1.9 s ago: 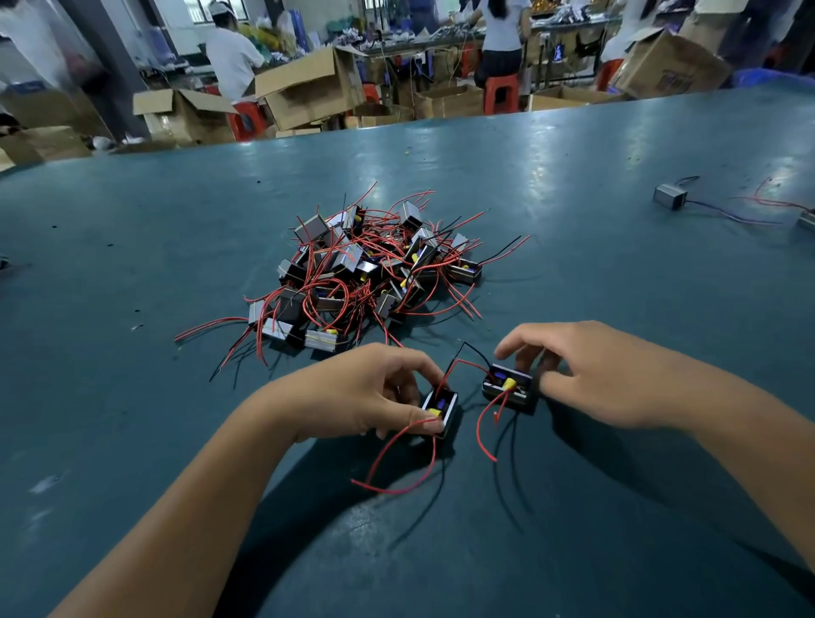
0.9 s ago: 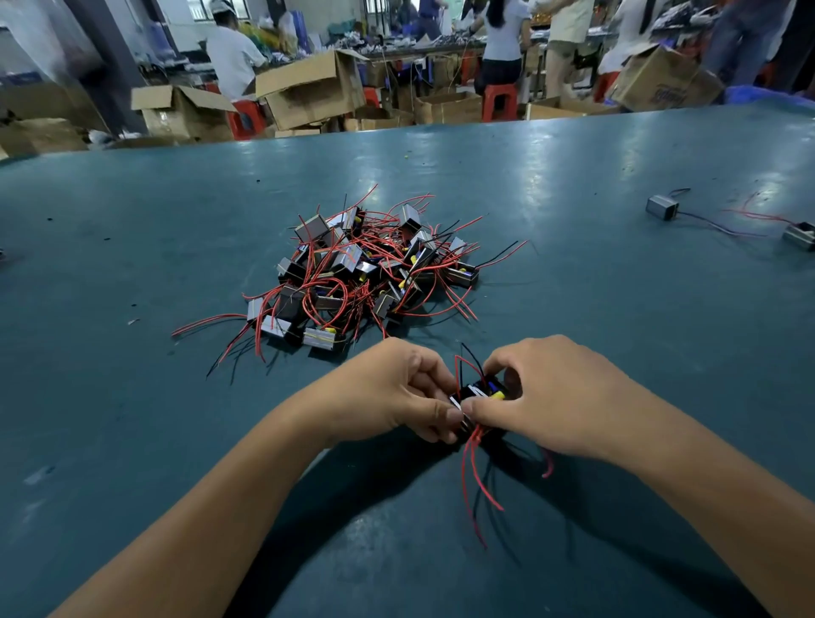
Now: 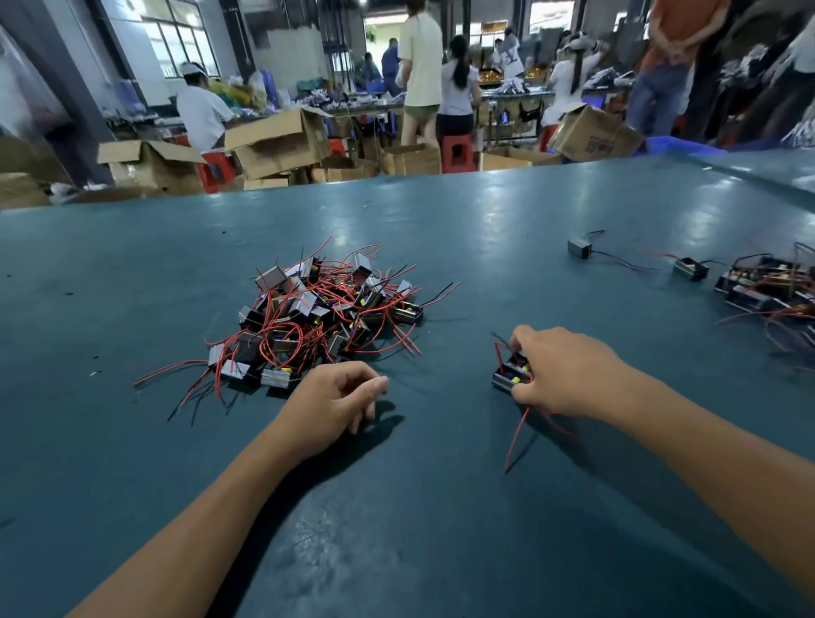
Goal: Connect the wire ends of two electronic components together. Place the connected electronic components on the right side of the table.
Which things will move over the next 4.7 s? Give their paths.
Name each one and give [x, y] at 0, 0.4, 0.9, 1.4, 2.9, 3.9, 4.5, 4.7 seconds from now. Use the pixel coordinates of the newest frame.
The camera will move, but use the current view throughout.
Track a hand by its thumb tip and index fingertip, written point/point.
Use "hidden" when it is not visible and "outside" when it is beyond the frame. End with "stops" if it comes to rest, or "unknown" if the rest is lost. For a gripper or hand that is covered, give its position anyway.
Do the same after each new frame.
black component with red wires: hidden hidden hidden [302, 257] [344, 326] [367, 422] stops
black component with red wires: hidden hidden hidden hidden [377, 324] [356, 335] [355, 341] [362, 345]
left hand: [384, 380]/[381, 398] [381, 374]/[378, 393] [364, 343]/[349, 322] [302, 262]/[302, 233] [352, 332]/[357, 304] [366, 345]/[354, 309] [361, 347]/[354, 325] [365, 352]/[367, 335]
right hand: [516, 386]/[521, 351] [590, 269]/[625, 248] [459, 360]/[471, 332] [451, 363]/[460, 337] [455, 344]/[449, 326] [454, 349]/[446, 340] stops

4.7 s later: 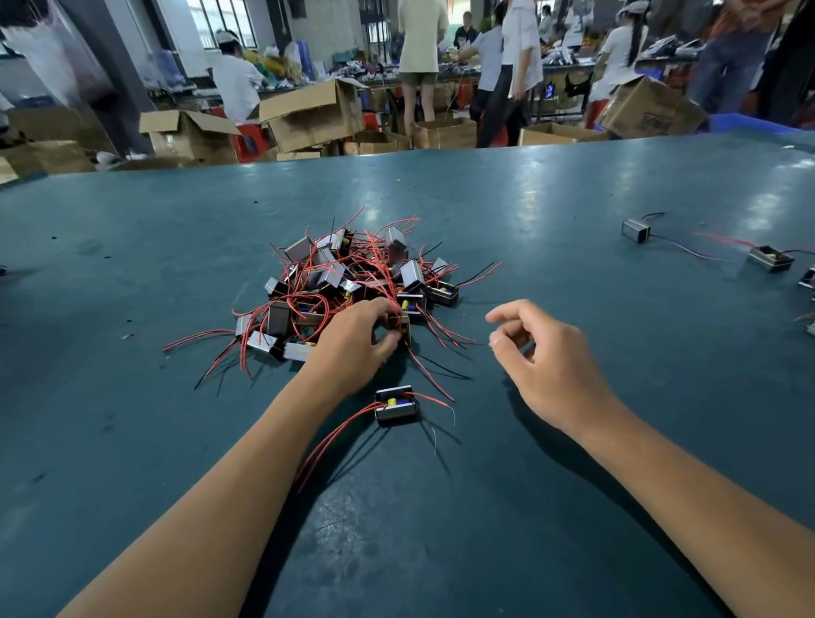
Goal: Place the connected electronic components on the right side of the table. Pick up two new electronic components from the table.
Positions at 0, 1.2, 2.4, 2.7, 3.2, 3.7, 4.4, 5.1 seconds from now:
black component with red wires: [395, 405] [395, 406] [403, 422] [404, 424] [404, 416] [414, 414] stops
black component with red wires: [395, 322] [484, 358] stops
left hand: [397, 330]/[399, 313] [408, 389]/[415, 391] [398, 402]/[423, 408] [427, 399]/[433, 394] [403, 389]/[437, 390] [414, 429]/[440, 371] [415, 418]/[443, 371] [431, 381]/[448, 357]
right hand: [496, 331]/[490, 323] [507, 350]/[505, 315] [462, 379]/[484, 388] [458, 379]/[480, 388] [441, 407]/[457, 392] [467, 405]/[480, 406] [465, 397]/[479, 399] [456, 388]/[458, 377]

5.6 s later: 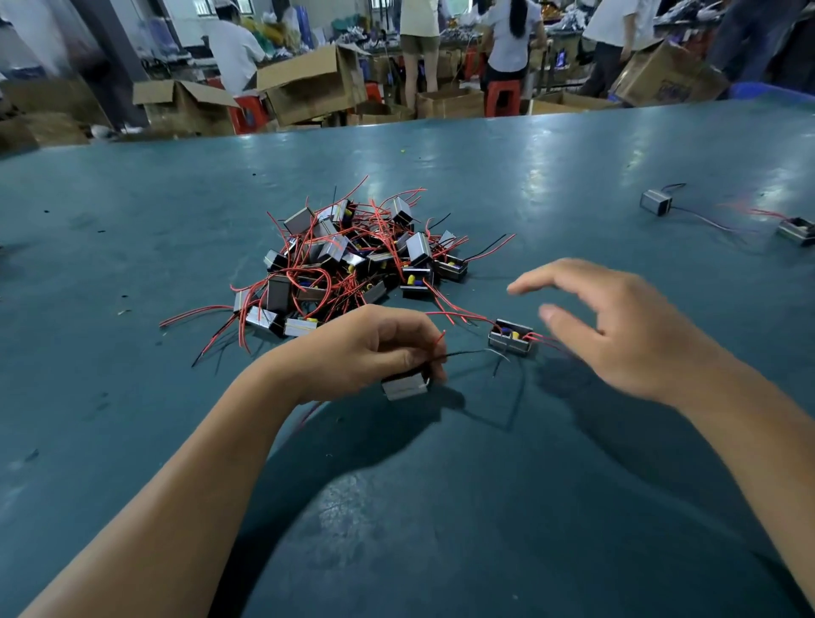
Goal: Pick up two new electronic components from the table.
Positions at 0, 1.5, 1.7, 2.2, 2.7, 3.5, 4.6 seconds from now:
black component with red wires: [406, 384] hidden hidden [362, 380] [362, 381] [400, 387] [432, 384]
black component with red wires: [511, 338] [492, 370] [488, 371] hidden hidden [486, 346] [486, 346]
left hand: [425, 354]/[436, 363] [463, 385]/[457, 363] [454, 341]/[443, 351] [435, 312]/[435, 311] [393, 365]/[386, 349] [407, 340]/[402, 345] [431, 329]/[428, 338]
right hand: [538, 307]/[511, 297] [497, 376]/[494, 371] [495, 382]/[495, 374] [456, 406]/[449, 400] [482, 366]/[473, 364] [528, 327]/[508, 315] [445, 375]/[438, 333]

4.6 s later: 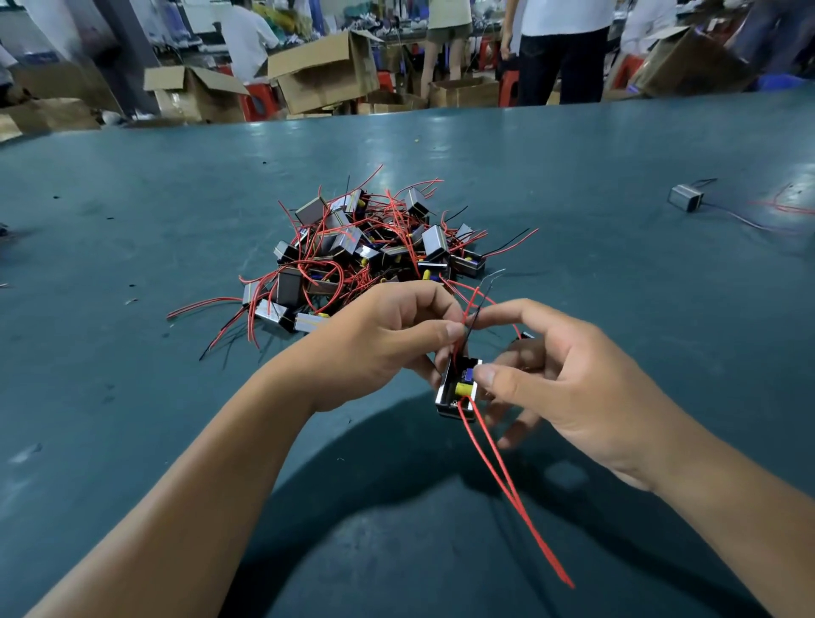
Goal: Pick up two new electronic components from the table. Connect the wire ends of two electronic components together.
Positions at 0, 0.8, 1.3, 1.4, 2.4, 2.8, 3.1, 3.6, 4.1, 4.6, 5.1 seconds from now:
black component with red wires: [460, 387] [474, 392] [457, 396] [459, 399] [447, 379] [459, 382] [461, 378] [448, 381] [413, 361] [425, 351] [432, 366]
black component with red wires: [525, 339] [525, 339] [525, 339] [525, 339] [525, 339] [525, 339] [525, 339] [525, 339] [525, 339] [525, 339] [528, 360]
left hand: [455, 327]/[452, 336] [465, 328]/[459, 339] [445, 344]/[439, 348] [449, 346]/[441, 350] [471, 330]/[462, 332] [484, 334]/[482, 348] [461, 350]/[473, 357] [445, 374]/[462, 370] [424, 346]/[435, 336] [461, 348]/[455, 342] [467, 342]/[449, 341]
right hand: [472, 377]/[465, 332] [484, 357]/[499, 368] [505, 337]/[499, 357] [504, 337]/[497, 355] [517, 350]/[505, 352] [520, 342]/[505, 339] [512, 342]/[509, 350] [504, 370]/[499, 372] [563, 333]/[534, 324] [505, 390]/[511, 370] [514, 420]/[496, 410]

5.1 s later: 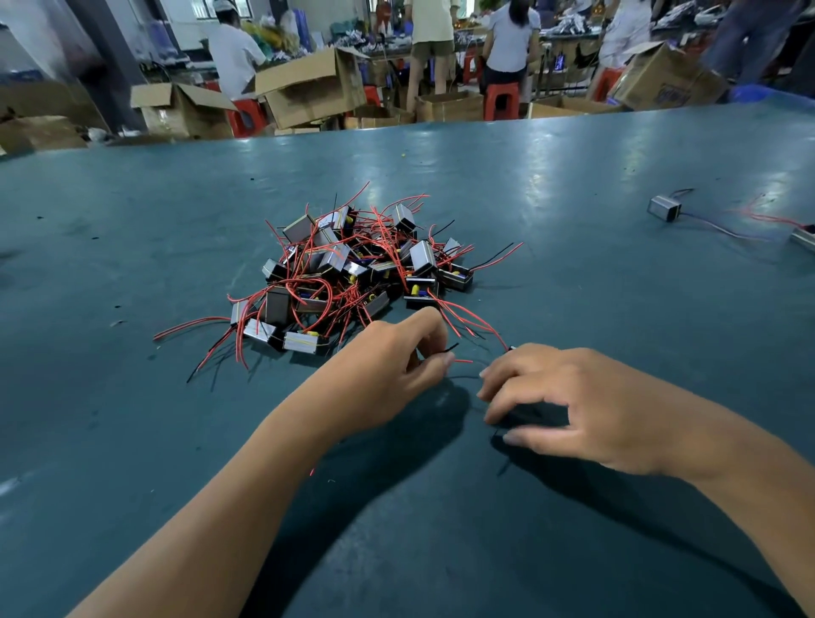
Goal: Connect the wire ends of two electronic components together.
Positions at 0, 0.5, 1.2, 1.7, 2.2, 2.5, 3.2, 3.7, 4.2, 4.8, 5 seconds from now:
black component with red wires: [419, 382] [426, 399] [438, 402] [439, 403] hidden hidden hidden hidden hidden hidden hidden
left hand: [454, 356]/[436, 356] [464, 349]/[452, 361] [476, 350]/[464, 366] [465, 347]/[461, 356] [458, 359]/[458, 362] [469, 359]/[459, 348] [465, 367]/[458, 376] [473, 368]/[466, 354] [473, 361]/[468, 367] [460, 371]/[463, 368] [455, 365]/[460, 369]
right hand: [502, 433]/[484, 424] [494, 347]/[493, 359] [485, 345]/[480, 352] [480, 356]/[476, 363] [481, 357]/[482, 369] [501, 345]/[501, 356] [486, 371]/[488, 382] [493, 357]/[495, 372] stops

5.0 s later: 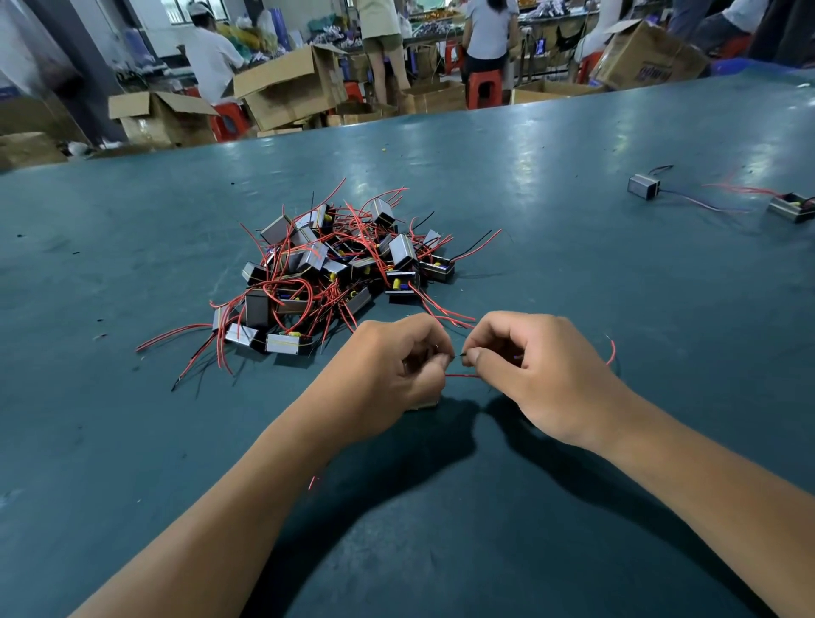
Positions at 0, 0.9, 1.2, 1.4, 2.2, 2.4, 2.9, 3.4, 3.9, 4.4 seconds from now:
left hand: [437, 358]/[441, 362] [440, 360]/[443, 360] [441, 352]/[434, 339] [449, 349]/[435, 352] [449, 339]/[449, 350] [447, 337]/[450, 351] [451, 338]/[447, 346] [452, 340]/[448, 347] [457, 344]/[455, 354] [453, 326]/[446, 336]
right hand: [468, 352]/[472, 368] [466, 353]/[470, 371] [481, 339]/[478, 352] [474, 335]/[468, 344] [460, 329]/[456, 337] [459, 331]/[457, 335] [460, 328]/[458, 333] [459, 328]/[459, 333] [457, 329]/[461, 336] [453, 343]/[453, 345]

